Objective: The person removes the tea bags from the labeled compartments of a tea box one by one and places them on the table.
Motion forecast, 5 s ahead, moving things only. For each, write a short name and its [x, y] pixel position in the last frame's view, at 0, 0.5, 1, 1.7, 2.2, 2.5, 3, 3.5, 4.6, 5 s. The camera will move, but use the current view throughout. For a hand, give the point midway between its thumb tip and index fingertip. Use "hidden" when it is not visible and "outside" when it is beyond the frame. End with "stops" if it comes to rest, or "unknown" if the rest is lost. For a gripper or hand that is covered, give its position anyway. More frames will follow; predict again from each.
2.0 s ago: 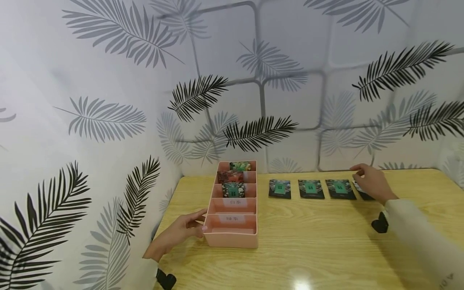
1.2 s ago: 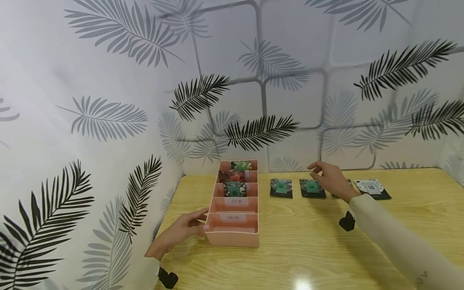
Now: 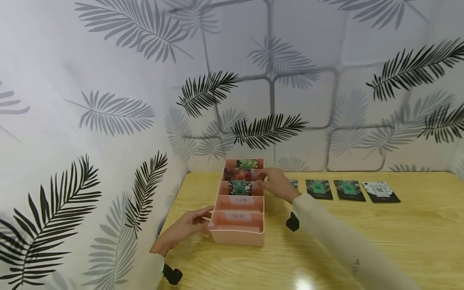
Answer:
teal tea bag with white flower print: [241, 188] [241, 188] [238, 188] [240, 183] [253, 176] [264, 181] [280, 191] [289, 209] stops
right hand: [254, 178] [249, 181] [245, 187] [247, 175] [262, 168] [273, 171] [287, 180] [294, 196] stops

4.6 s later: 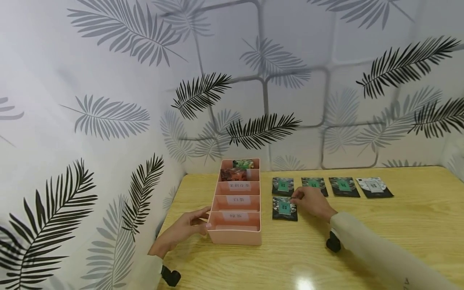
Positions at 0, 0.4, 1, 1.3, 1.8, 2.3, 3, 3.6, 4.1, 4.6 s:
red and black tea bag: [235, 175] [235, 175] [235, 175] [235, 175] [235, 175] [235, 175] [232, 174] [234, 173] [242, 165] [260, 169]
right hand: [288, 196] [288, 193] [284, 181] [275, 176] [258, 169] [246, 169] [241, 174] [242, 166] [251, 156] [268, 158]

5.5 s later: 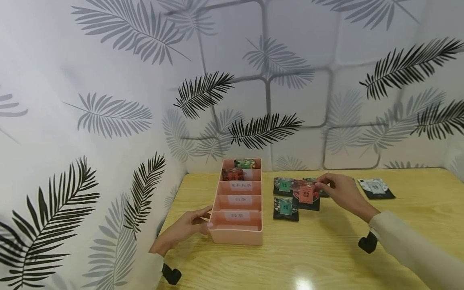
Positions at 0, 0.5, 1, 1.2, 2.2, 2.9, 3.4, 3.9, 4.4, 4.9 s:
red and black tea bag: [306, 195] [319, 209] [321, 209] [321, 209] [317, 211] stops
right hand: [310, 182] [321, 194] [321, 194] [321, 194] [318, 190] [296, 181] [274, 173] [253, 167] [241, 165] [239, 171]

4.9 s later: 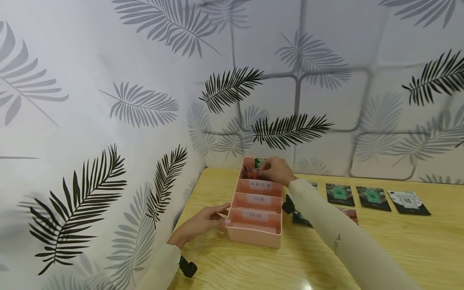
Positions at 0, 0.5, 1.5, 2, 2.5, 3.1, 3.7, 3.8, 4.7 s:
red and black tea bag: [252, 173] [255, 173] [271, 166] [289, 173] [309, 182] [339, 196] [377, 216] [382, 221] [397, 234]
right hand: [259, 170] [260, 167] [277, 157] [294, 163] [310, 172] [339, 184] [375, 202] [380, 204] [384, 214]

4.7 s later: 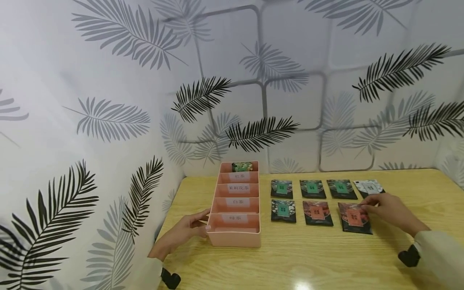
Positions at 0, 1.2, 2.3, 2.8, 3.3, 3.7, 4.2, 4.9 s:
right hand: [350, 202] [344, 194] [292, 172] [267, 167] [249, 164] [247, 163] [247, 166] [249, 157]

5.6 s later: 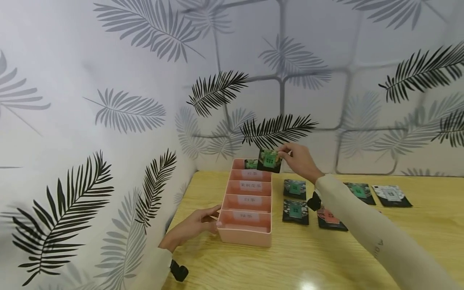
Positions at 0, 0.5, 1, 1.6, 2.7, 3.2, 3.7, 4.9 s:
green and black tea bag: [270, 160] [282, 168] [302, 177] [333, 187] [397, 215] [413, 224] [411, 227] [408, 227]
right hand: [276, 153] [288, 160] [307, 167] [337, 176] [396, 197] [406, 204] [400, 206] [374, 185]

